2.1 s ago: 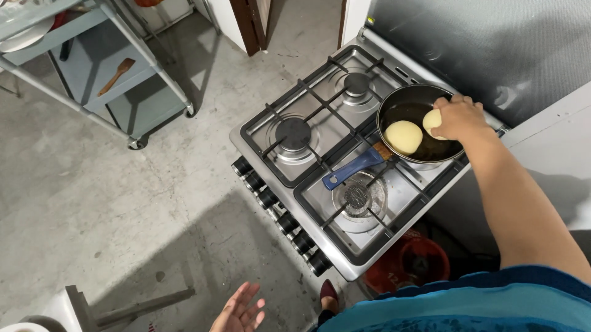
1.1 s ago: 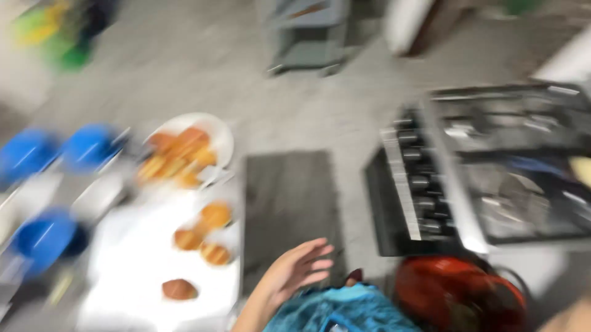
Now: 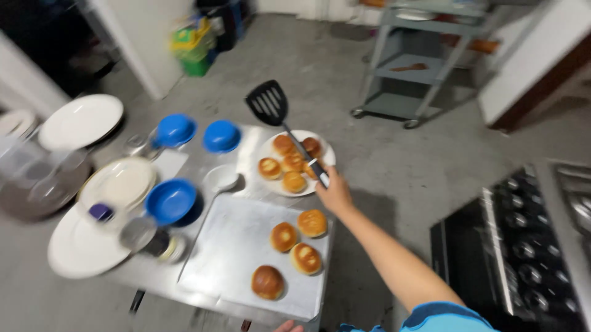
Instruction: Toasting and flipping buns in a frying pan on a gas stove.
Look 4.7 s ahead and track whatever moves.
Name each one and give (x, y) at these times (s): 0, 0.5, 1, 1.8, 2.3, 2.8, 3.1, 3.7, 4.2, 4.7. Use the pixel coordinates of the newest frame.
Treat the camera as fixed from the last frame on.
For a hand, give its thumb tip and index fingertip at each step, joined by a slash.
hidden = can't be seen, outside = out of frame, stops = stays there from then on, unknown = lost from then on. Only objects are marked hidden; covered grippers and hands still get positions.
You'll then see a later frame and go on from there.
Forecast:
black slotted spatula: (290, 135) outside outside outside outside outside outside outside outside outside
right hand: (319, 182)/(326, 171) (569, 288)/(571, 292) outside outside outside outside outside outside outside outside

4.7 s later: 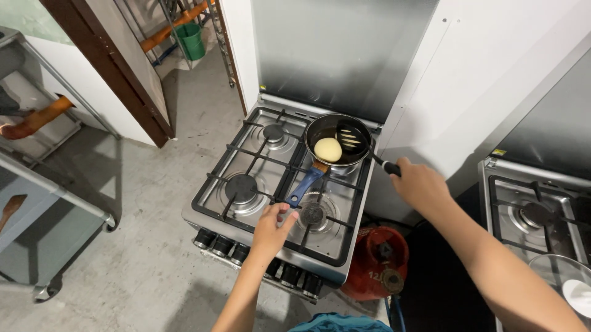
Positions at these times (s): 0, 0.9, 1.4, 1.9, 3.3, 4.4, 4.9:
black slotted spatula: (372, 155) (410, 145) (410, 160) (411, 164) (408, 173) (367, 124) (377, 126)
left hand: (296, 214)/(288, 208) (292, 198)/(293, 198) (303, 195)/(308, 209) (306, 186)/(312, 201) (311, 204)/(308, 214) (280, 223)/(282, 231) (289, 221)/(290, 227)
right hand: (392, 175)/(403, 168) (432, 193)/(445, 181) (429, 209)/(440, 198) (432, 213)/(441, 203) (428, 218)/(437, 208) (400, 137)/(395, 125) (406, 140)/(404, 127)

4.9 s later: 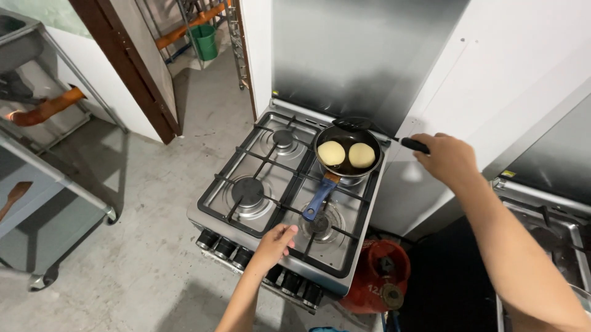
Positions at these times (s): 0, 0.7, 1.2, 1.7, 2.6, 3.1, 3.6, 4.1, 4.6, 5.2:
black slotted spatula: (388, 137) (391, 156) (386, 159) (387, 171) (390, 162) (384, 165) (408, 157) (375, 183) (367, 183) (371, 175)
left hand: (294, 227)/(295, 233) (294, 230)/(295, 235) (295, 231)/(295, 236) (294, 232)/(295, 237) (288, 233)/(287, 241) (287, 234)/(287, 243) (289, 236)/(290, 241) (291, 235)/(292, 240) stops
right hand: (417, 153)/(414, 140) (451, 172)/(421, 160) (437, 176)/(412, 165) (438, 205)/(416, 186) (416, 192)/(412, 172) (405, 187)/(398, 170) (440, 196)/(442, 175) (396, 216)/(402, 199) (372, 222)/(381, 196) (374, 229)/(376, 217)

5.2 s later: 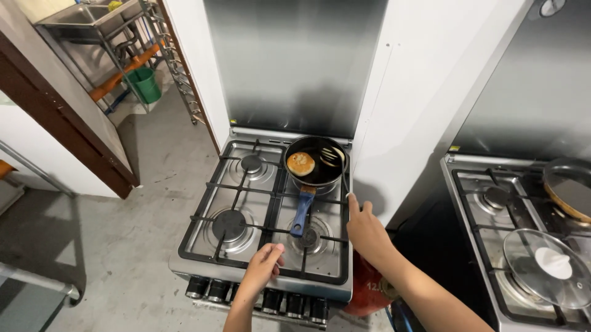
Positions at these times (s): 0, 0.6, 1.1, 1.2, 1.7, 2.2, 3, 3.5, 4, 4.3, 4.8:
black slotted spatula: (344, 179) (364, 162) (354, 171) (353, 173) (362, 177) (357, 182) (330, 188) (351, 175) (379, 182) (373, 188) (382, 187)
round bun: (332, 155) (331, 171) (331, 171) (331, 171) (331, 171) (331, 171) (331, 171) (331, 171) (331, 171) (331, 171) (325, 166)
left hand: (280, 245)/(284, 254) (281, 246)/(283, 255) (281, 249)/(284, 257) (281, 250)/(283, 258) (277, 254)/(280, 261) (273, 262)/(276, 269) (272, 264)/(274, 272) (271, 261)/(274, 268) (270, 266)/(274, 273) (278, 237)/(282, 238) (289, 226)/(296, 234)
right hand: (358, 228)/(357, 216) (373, 203)/(377, 180) (367, 205)/(367, 182) (367, 207)/(367, 183) (382, 218)/(380, 190) (376, 222)/(373, 196) (352, 227)/(348, 200) (367, 219)/(368, 193) (393, 232)/(396, 208) (389, 237)/(392, 213) (396, 238)/(399, 213)

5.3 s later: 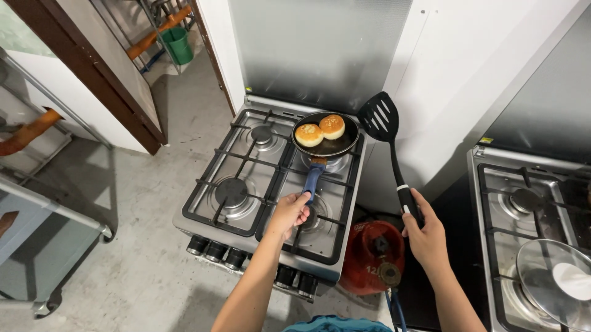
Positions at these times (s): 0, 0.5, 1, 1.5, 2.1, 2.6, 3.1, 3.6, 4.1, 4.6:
black slotted spatula: (395, 163) (394, 163) (382, 159) (360, 151) (340, 145) (336, 154) (338, 150) (332, 153) (335, 151) (337, 149)
left hand: (308, 193)/(310, 199) (309, 190)/(309, 200) (312, 212)/(309, 219) (306, 219)/(302, 220) (299, 226)/(299, 227) stops
right hand: (405, 215)/(412, 190) (405, 215)/(411, 191) (393, 205)/(400, 180) (366, 192)/(369, 168) (355, 187)/(356, 162) (351, 195)/(353, 173) (352, 191)/(354, 168) (349, 195)/(348, 172) (351, 194)/(351, 170) (353, 190)/(353, 168)

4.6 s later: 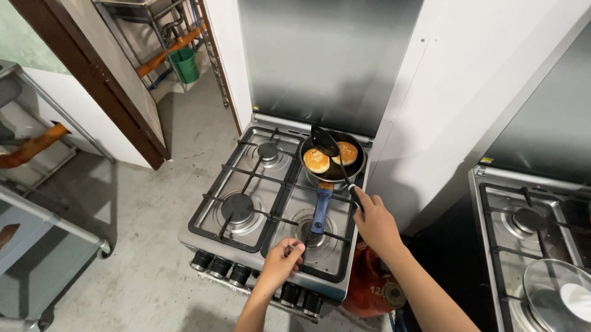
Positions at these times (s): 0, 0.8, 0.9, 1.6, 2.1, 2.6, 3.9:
black slotted spatula: (344, 170) (355, 176) (355, 176) (361, 178) (365, 175) (375, 167) (374, 168)
right hand: (359, 211)/(359, 188) (368, 221)/(370, 198) (367, 221)/(370, 198) (375, 219)/(377, 196) (381, 218)/(381, 196) (390, 209)/(392, 187) (387, 211)/(390, 189)

